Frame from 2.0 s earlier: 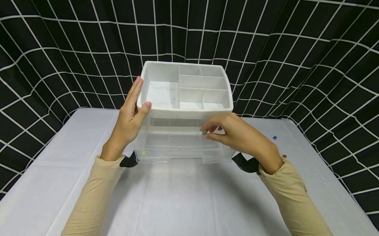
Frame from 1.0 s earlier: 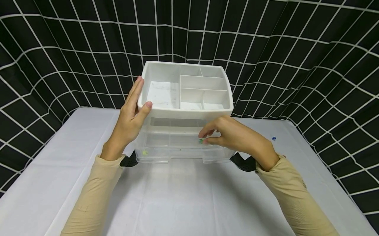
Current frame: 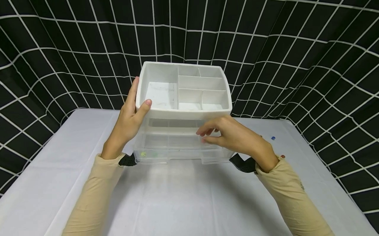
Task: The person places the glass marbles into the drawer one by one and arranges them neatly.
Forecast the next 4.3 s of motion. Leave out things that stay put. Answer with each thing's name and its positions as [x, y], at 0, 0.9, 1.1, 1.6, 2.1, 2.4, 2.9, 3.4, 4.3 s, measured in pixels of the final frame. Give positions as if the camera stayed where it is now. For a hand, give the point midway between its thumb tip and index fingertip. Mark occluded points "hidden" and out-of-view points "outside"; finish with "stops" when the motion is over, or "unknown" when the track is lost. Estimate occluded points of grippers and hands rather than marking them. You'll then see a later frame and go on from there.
right hand: [205, 140] [237, 134] [241, 138] [243, 146] [243, 151] [244, 153] [244, 155] [247, 156] [252, 158]

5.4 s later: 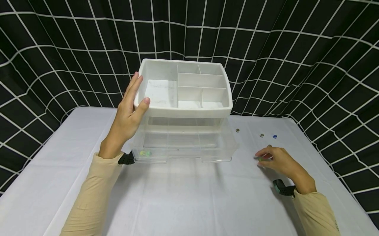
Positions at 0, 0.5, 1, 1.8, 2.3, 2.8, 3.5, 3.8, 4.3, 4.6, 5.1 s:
yellow glass marble: [259, 159] [260, 160] [259, 160] [256, 156] [255, 154] [254, 152] [250, 145] [249, 142] [246, 137] [245, 134] [241, 129]
right hand: [260, 161] [262, 162] [261, 162] [258, 157] [257, 154] [255, 153] [251, 146] [249, 143] [246, 138] [245, 136] [244, 130]

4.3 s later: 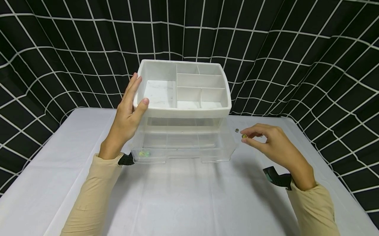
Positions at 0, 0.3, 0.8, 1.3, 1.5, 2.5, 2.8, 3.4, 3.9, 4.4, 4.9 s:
yellow glass marble: [245, 136] [243, 134] [240, 129] [236, 125] [232, 124] [210, 129] [206, 131] [205, 134] [155, 153] stops
right hand: [245, 138] [244, 136] [242, 130] [239, 127] [235, 127] [213, 131] [210, 134] [209, 138] [209, 137] [211, 131] [224, 124]

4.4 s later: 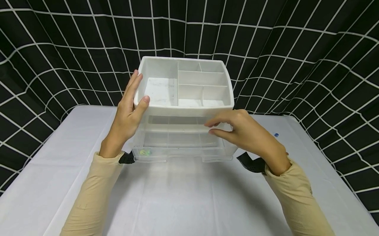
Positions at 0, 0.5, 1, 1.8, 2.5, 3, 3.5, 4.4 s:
right hand: [213, 130] [227, 123] [237, 118] [241, 117] [240, 121] [239, 123] [241, 125] [241, 129]

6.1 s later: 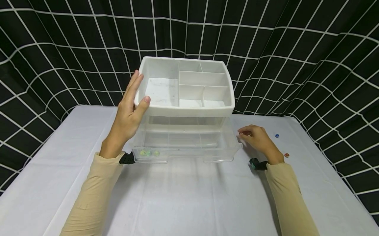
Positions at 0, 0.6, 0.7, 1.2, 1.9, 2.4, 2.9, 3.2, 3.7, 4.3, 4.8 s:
amber glass marble: [240, 134] [242, 133] [243, 132] [243, 130] [243, 125] [242, 123] [241, 123] [241, 123] [238, 123] [231, 127] [222, 128]
right hand: [243, 134] [245, 132] [245, 132] [245, 130] [246, 126] [244, 123] [244, 125] [243, 125] [240, 125] [233, 129] [223, 130]

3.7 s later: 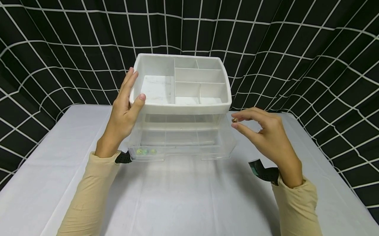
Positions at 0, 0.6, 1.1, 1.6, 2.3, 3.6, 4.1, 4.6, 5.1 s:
amber glass marble: [235, 120] [228, 124] [219, 125] [210, 130] [206, 134] [169, 144] hidden hidden hidden
right hand: [237, 122] [230, 126] [220, 128] [213, 132] [209, 138] [225, 131] [238, 133] [245, 139] [251, 146]

